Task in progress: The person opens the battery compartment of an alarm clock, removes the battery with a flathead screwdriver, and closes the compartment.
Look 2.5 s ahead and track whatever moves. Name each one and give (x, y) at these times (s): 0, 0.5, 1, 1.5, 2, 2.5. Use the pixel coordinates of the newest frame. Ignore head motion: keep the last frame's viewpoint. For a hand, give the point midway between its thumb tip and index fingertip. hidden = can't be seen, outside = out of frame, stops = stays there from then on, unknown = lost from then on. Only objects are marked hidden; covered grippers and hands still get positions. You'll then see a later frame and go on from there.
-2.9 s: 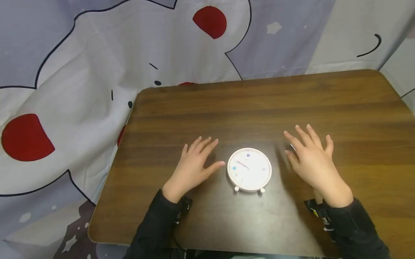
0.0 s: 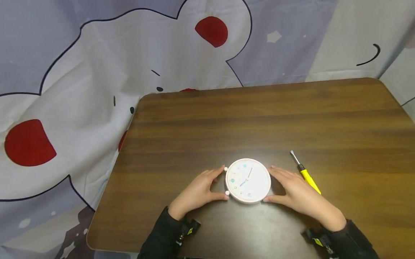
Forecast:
right hand: (261, 183) (269, 183) (268, 179) (268, 189) (267, 191) (262, 187)

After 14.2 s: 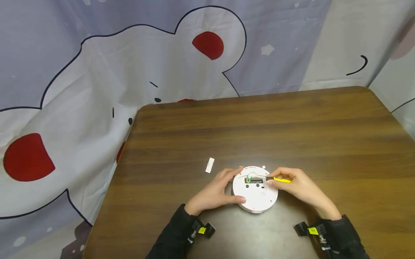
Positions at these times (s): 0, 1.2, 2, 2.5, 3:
yellow-handled flathead screwdriver: (276, 179) (294, 170) (317, 168) (326, 170) (335, 173)
right hand: (264, 180) (289, 169) (315, 165) (320, 165) (295, 168)

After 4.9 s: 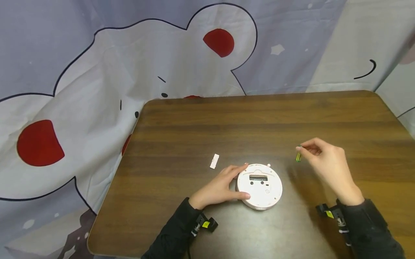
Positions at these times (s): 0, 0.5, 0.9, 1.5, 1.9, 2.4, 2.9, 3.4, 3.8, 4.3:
green and gold battery: (299, 155) (310, 160) (312, 161) (311, 161) (311, 162) (311, 159) stops
right hand: (293, 149) (302, 152) (302, 153) (301, 151) (300, 151) (300, 149) (269, 169) (261, 174) (261, 171) (264, 170)

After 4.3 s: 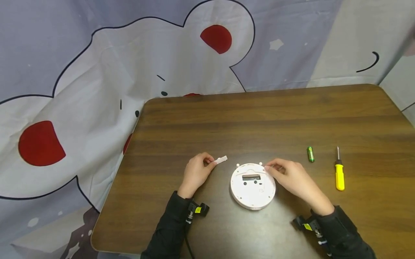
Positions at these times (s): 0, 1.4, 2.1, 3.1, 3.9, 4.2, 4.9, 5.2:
small pale pink battery cover: (220, 160) (254, 175) stops
left hand: (213, 161) (241, 172) stops
right hand: (263, 167) (257, 172) (258, 172) (258, 172) (258, 173) (258, 176) stops

